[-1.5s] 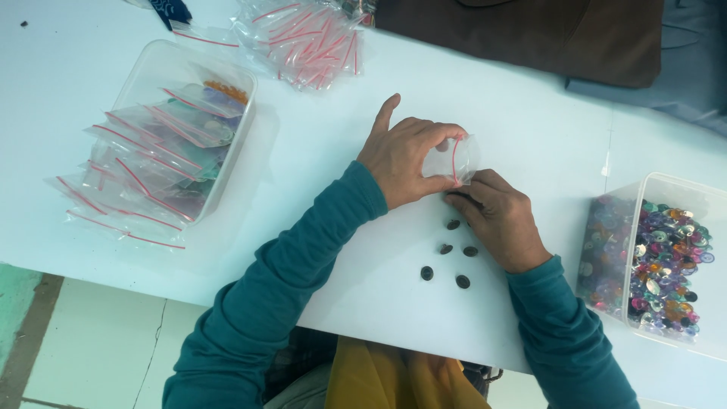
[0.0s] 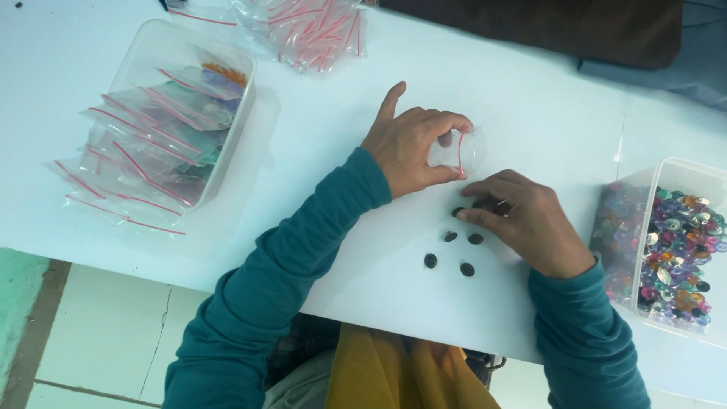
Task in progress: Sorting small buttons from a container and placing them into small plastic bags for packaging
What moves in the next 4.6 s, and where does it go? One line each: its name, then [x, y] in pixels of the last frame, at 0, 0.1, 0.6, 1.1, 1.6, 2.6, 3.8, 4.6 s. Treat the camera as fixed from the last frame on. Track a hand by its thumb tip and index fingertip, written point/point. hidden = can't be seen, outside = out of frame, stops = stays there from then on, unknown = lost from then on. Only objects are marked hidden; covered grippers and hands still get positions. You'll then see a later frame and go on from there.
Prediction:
small clear zip bag with red seal: [454, 152] [455, 151] [457, 158] [465, 171] [459, 162] [464, 171] [465, 173] [466, 180]
dark round button: [458, 211] [456, 210] [469, 201] [485, 176] hidden hidden hidden hidden
left hand: [458, 175]/[466, 127] [458, 175]/[466, 125] [459, 181]/[468, 133] [473, 196]/[477, 155] [466, 188]/[468, 146] [468, 192]/[472, 155] [468, 197]/[472, 154] [470, 201]/[477, 161]
right hand: [462, 211]/[466, 191] [453, 217]/[451, 200] [472, 205]/[468, 193] [491, 184]/[498, 167] [492, 213]/[492, 196] [481, 221]/[480, 207] [462, 285]/[447, 248] [500, 199]/[505, 183]

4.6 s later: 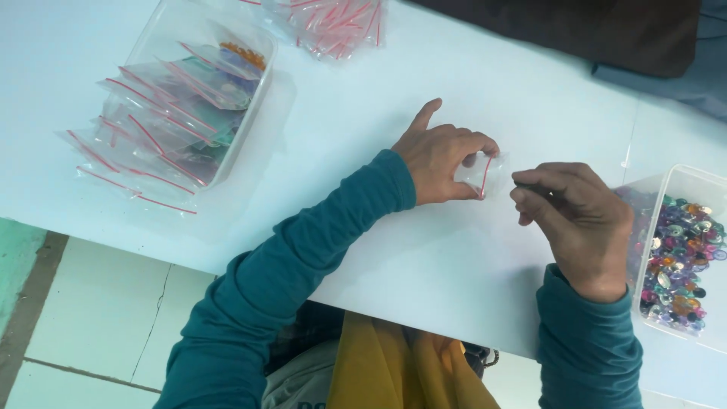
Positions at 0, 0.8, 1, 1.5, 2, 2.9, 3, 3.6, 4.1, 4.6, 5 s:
small clear zip bag with red seal: [479, 175] [487, 153] [487, 159] [500, 146] [496, 152] [522, 136] [519, 134] [523, 153] [524, 155] [520, 156] [518, 169]
left hand: [482, 196]/[491, 157] [492, 171]/[512, 153] [507, 180]/[526, 147] [484, 156]/[489, 120] [478, 178]/[463, 163] [491, 178]/[496, 156] [489, 177]/[491, 158] [493, 176]/[494, 157] [494, 180]/[496, 158] [487, 159]/[484, 159] [490, 163]/[488, 163]
right hand: [515, 194]/[521, 179] [495, 179]/[498, 150] [488, 178]/[489, 167] [502, 163]/[506, 159] [480, 175]/[492, 163] [488, 173]/[497, 170] [486, 169]/[493, 168] [510, 167]/[508, 157] [510, 164]/[509, 157] [507, 163]/[510, 158] [502, 168]/[504, 165]

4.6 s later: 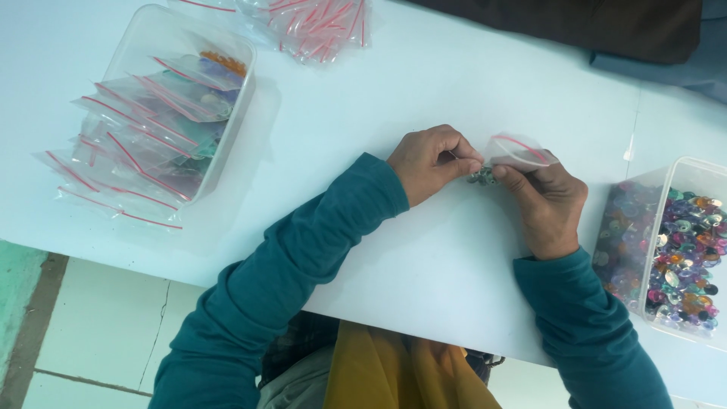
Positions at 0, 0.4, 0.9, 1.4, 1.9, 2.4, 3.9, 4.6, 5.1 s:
small clear zip bag with red seal: [510, 159] [507, 173] [506, 156] [505, 149] [511, 153] [507, 151] [505, 161] [494, 165] [496, 169]
left hand: [475, 164]/[472, 163] [477, 168]/[476, 167] [483, 173]/[477, 166] [481, 167]/[476, 165] [486, 174]/[482, 170] [488, 176]/[481, 175] [492, 157]/[489, 152] [494, 176]/[490, 163] [492, 169]/[484, 164]
right hand: [497, 167]/[500, 161] [492, 172]/[495, 169] [504, 159]/[501, 164] [498, 160]/[493, 166] [504, 157]/[505, 157] [516, 154]/[515, 160] [475, 179]/[479, 177] [472, 190]/[473, 187] [474, 182]/[476, 187]

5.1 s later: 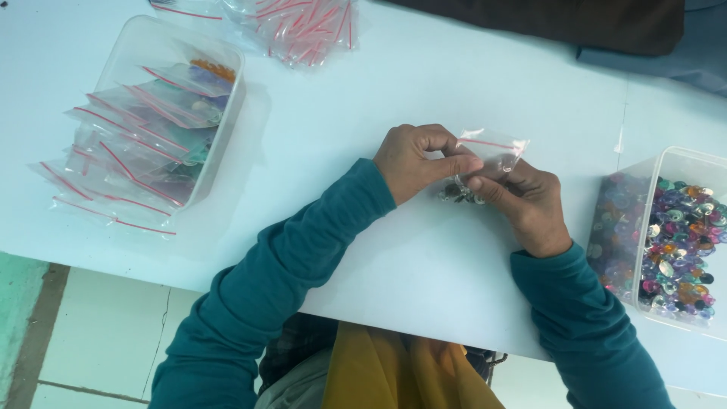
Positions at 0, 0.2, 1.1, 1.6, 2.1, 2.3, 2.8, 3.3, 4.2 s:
small clear zip bag with red seal: [484, 166] [488, 152] [492, 159] [492, 177] [495, 178] [494, 178] [486, 165] [478, 160] [498, 172]
left hand: [479, 166]/[472, 162] [476, 161]/[469, 165] [487, 168]/[485, 151] [491, 178]/[493, 169] [485, 173]/[484, 172] [486, 173]/[485, 172] [475, 157]/[474, 154] [466, 144]/[462, 141] [482, 161]/[481, 157]
right hand: [463, 180]/[466, 184] [515, 158]/[516, 158] [506, 161]/[509, 165] [502, 170]/[505, 169] [513, 167]/[514, 172] [511, 168]/[514, 172] [525, 155]/[525, 161] [519, 153]/[521, 153] [471, 185]/[479, 183]

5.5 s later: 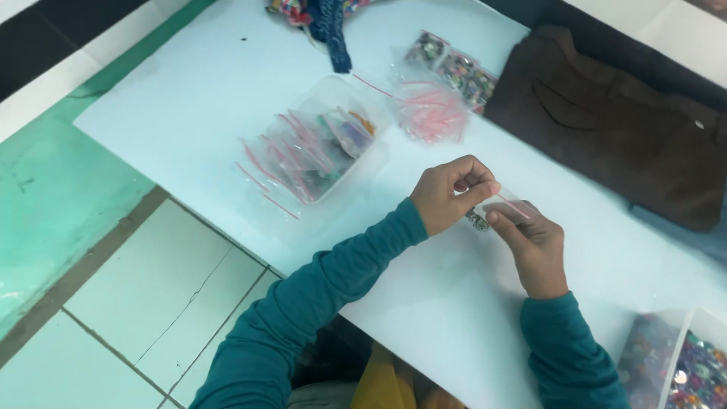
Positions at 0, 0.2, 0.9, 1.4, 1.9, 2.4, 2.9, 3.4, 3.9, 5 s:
small clear zip bag with red seal: [495, 208] [460, 184] [362, 96] [357, 124] stops
small bunch of empty zip bags: hidden hidden hidden hidden [419, 115] [451, 106] [417, 236] [411, 242] stops
left hand: [495, 186]/[493, 186] [453, 153]/[454, 148] [319, 162]/[342, 139] [414, 174]/[436, 169] [428, 174]/[436, 163] [422, 155]/[449, 158] [406, 182]/[431, 190] [651, 316]/[706, 334] outside/[697, 378] [654, 400]/[679, 354]
right hand: [484, 212]/[483, 212] [470, 185]/[469, 188] [360, 93]/[364, 90] [442, 88]/[446, 72] [424, 109]/[422, 99] [465, 131]/[466, 121] [398, 272]/[403, 245] [622, 344]/[647, 317] outside/[720, 376] outside/[726, 373]

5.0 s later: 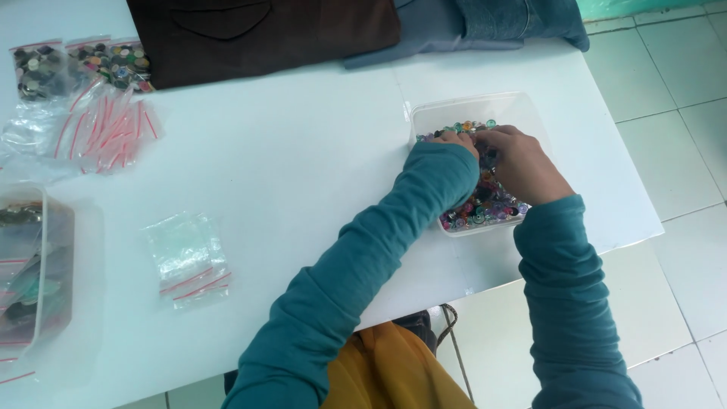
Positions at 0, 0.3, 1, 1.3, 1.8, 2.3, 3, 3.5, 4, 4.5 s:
small black button: hidden hidden hidden hidden hidden hidden [431, 169] [301, 185] stops
small black button: hidden hidden hidden hidden hidden hidden [476, 151] [314, 180] stops
left hand: [465, 187]/[457, 140] [464, 198]/[474, 178] [466, 191]/[480, 155] [458, 184]/[496, 157] [456, 178]/[467, 168] [480, 198]/[480, 197] [432, 178]/[427, 152] [300, 193]/[297, 182] [323, 175]/[320, 164] [434, 194]/[440, 182]
right hand: [504, 157]/[475, 133] [527, 179]/[489, 166] [486, 194]/[481, 150] [499, 193]/[490, 154] [505, 177]/[500, 169] [498, 171]/[493, 157] [477, 154]/[482, 145] [318, 184]/[309, 175] [341, 183]/[331, 167] [472, 194]/[466, 183]

